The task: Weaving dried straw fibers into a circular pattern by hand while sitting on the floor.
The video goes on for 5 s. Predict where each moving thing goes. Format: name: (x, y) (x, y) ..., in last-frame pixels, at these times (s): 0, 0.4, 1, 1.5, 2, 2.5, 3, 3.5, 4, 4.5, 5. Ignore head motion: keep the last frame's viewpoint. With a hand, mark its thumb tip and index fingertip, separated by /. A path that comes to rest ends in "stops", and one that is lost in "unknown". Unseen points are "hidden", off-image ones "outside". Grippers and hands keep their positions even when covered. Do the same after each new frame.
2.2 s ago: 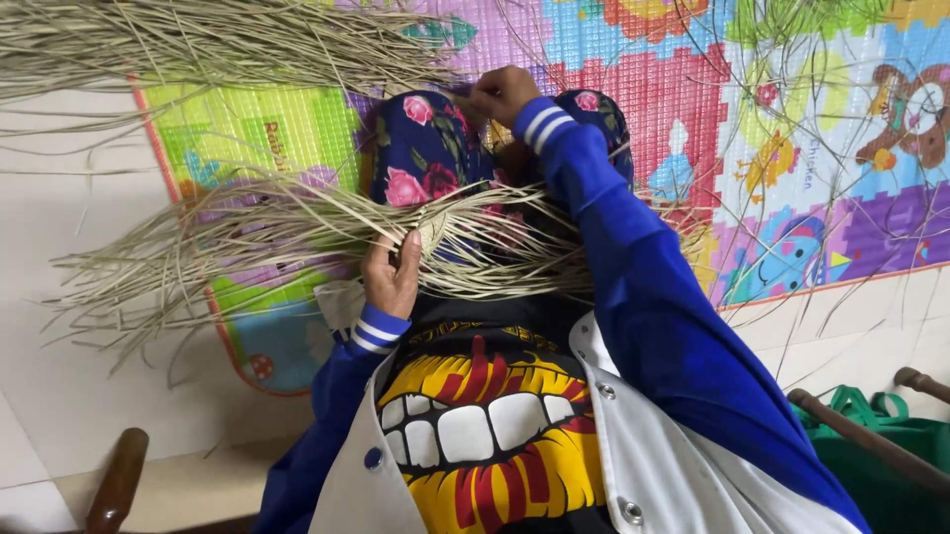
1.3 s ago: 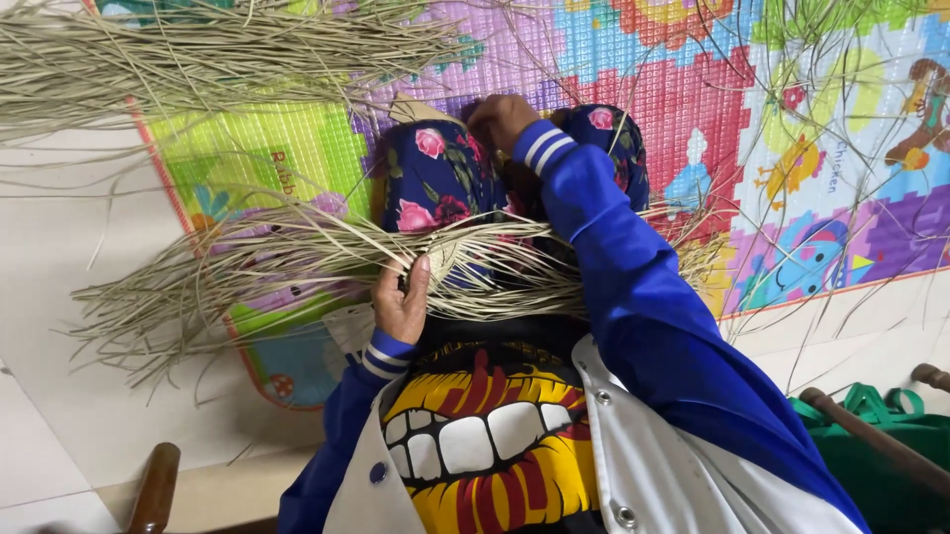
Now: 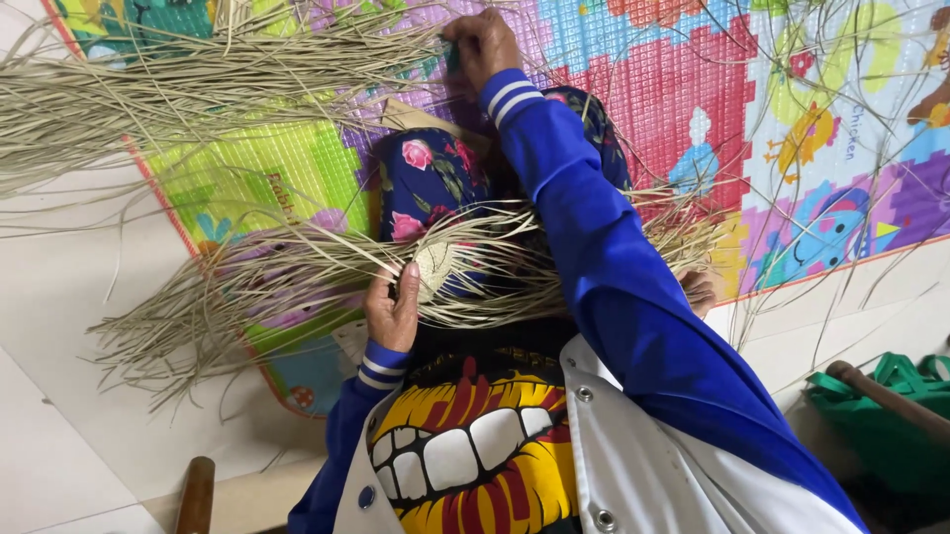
round woven straw piece with long loose fibers: (430, 266) (431, 263) (432, 262) (426, 262) (426, 286) stops
long dried straw strand: hidden hidden hidden (454, 62) (582, 158) (652, 226) (493, 248) (465, 251) (484, 231) (449, 273) (398, 334)
left hand: (416, 272)/(416, 269) (415, 269)/(413, 262) (417, 267)/(416, 264) (405, 267)/(404, 261) (454, 268)/(428, 233) (389, 220)/(390, 212) (477, 260)/(475, 253) (453, 279)/(457, 271) (308, 383)/(332, 358) (81, 334)/(106, 318) (402, 341)/(427, 327)
right hand: (463, 37)/(450, 39) (452, 46)/(441, 28) (450, 28)/(448, 23) (479, 37)/(476, 45) (654, 166)/(649, 172) outside (541, 261)/(533, 241) (469, 240)/(471, 234) (601, 146)/(599, 150) (658, 130)/(658, 127) (419, 349)/(389, 348)

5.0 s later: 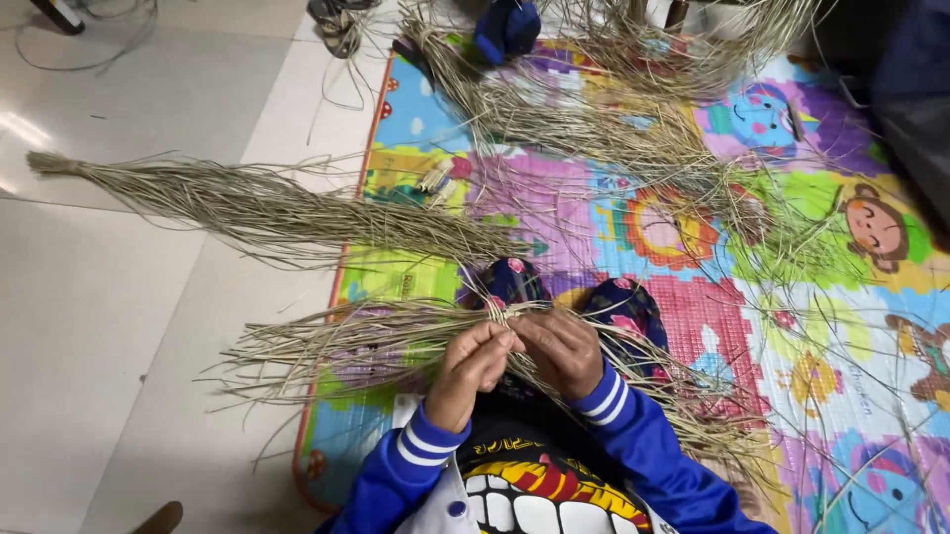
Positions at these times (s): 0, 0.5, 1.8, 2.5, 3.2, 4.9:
long dried straw strand: (509, 326) (530, 307) (540, 315) (449, 319) (577, 309) (534, 331)
left hand: (508, 335)/(521, 342) (483, 341)/(502, 344) (520, 344)/(519, 332) (212, 335)/(212, 333) (307, 296)/(314, 286) unknown
right hand: (523, 332)/(507, 322) (587, 279)/(578, 273) (554, 324)/(541, 329) (632, 324)/(624, 323) (610, 309)/(610, 302) (603, 335)/(600, 333)

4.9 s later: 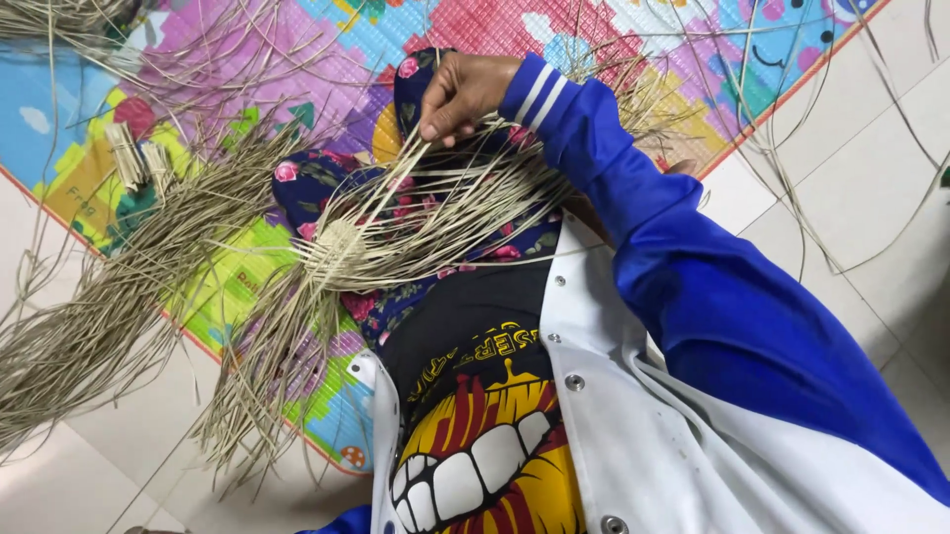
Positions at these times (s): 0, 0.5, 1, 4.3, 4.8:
long dried straw strand: (364, 215) (373, 231) (271, 379) (390, 202) (395, 167)
right hand: (428, 137)/(426, 137) (466, 115)/(462, 110) (455, 77)/(446, 78) outside outside

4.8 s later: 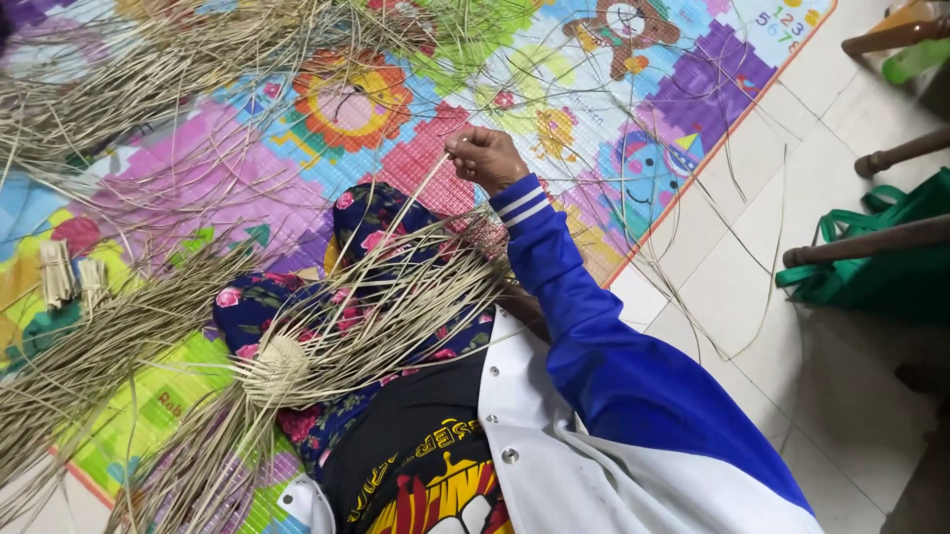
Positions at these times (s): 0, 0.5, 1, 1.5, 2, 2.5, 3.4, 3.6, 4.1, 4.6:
round woven straw piece with long loose fibers: (276, 368) (276, 368) (276, 368) (276, 368) (276, 368) (276, 368) (276, 368) (281, 370) (281, 380) (304, 415)
long dried straw strand: (356, 279) (352, 326) (369, 303) (343, 375) (299, 418) (305, 397) (246, 388) (265, 371) (278, 370) hidden
right hand: (448, 141)/(453, 141) (493, 129)/(492, 123) (542, 95)/(549, 93) (437, 170)/(451, 140) (303, 426)/(295, 415) (312, 401)/(309, 394) (294, 349)/(293, 348) (292, 348)/(293, 347) (287, 368)/(288, 366) (300, 393)/(302, 390)

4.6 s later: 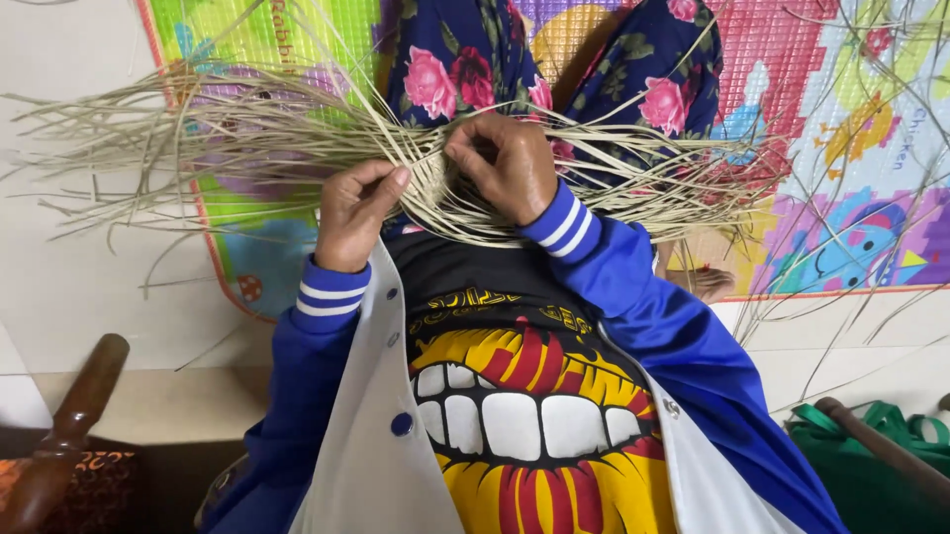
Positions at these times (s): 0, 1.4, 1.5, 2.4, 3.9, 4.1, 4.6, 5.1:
left hand: (410, 171)/(412, 182) (392, 163)/(395, 154) (388, 160)/(396, 152) (406, 173)/(403, 169) (406, 168)/(407, 158) (408, 168)/(411, 159) stops
right hand: (447, 148)/(451, 147) (418, 141)/(431, 144) (420, 137)/(431, 141) (427, 151)/(436, 147) (433, 155)/(430, 151) (431, 147)/(430, 137) (430, 180)/(443, 175) (410, 144)/(426, 135)

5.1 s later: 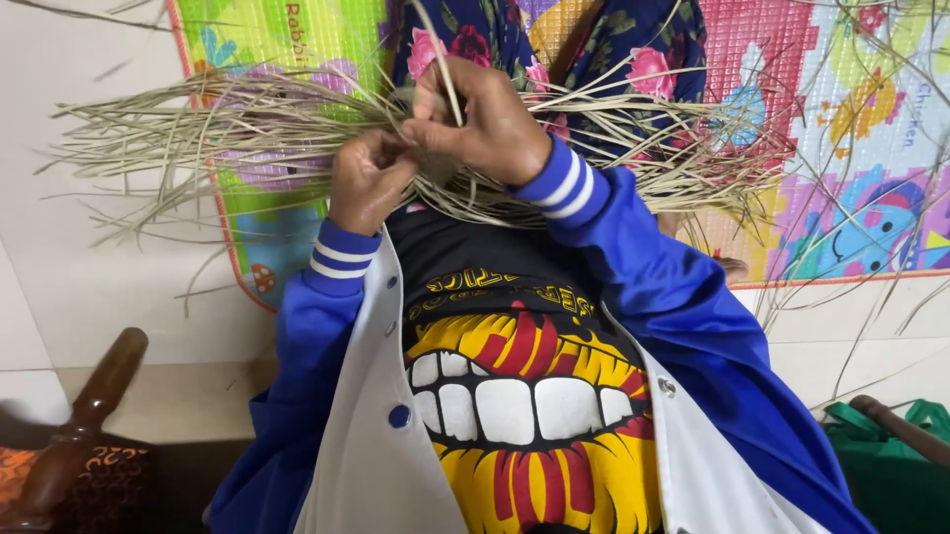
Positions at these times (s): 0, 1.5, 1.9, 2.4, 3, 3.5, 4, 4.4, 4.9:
round woven straw piece with long loose fibers: (426, 160) (422, 162) (443, 153) (435, 152) (436, 152) (431, 151) (446, 153) (435, 157) (434, 165)
left hand: (414, 158)/(413, 157) (421, 156)/(420, 148) (428, 159)/(426, 164) (426, 155)/(424, 159) (423, 155)/(421, 146) (427, 149)/(427, 167) (429, 158)/(411, 172) (436, 145)/(424, 165) (426, 165)/(422, 145)
right hand: (406, 135)/(422, 125) (428, 163)/(430, 143) (450, 190)/(471, 185) (435, 162)/(445, 158) (430, 146)/(426, 128) (430, 175)/(437, 167) (457, 196)/(474, 188) (432, 176)/(448, 168) (409, 145)/(411, 128)

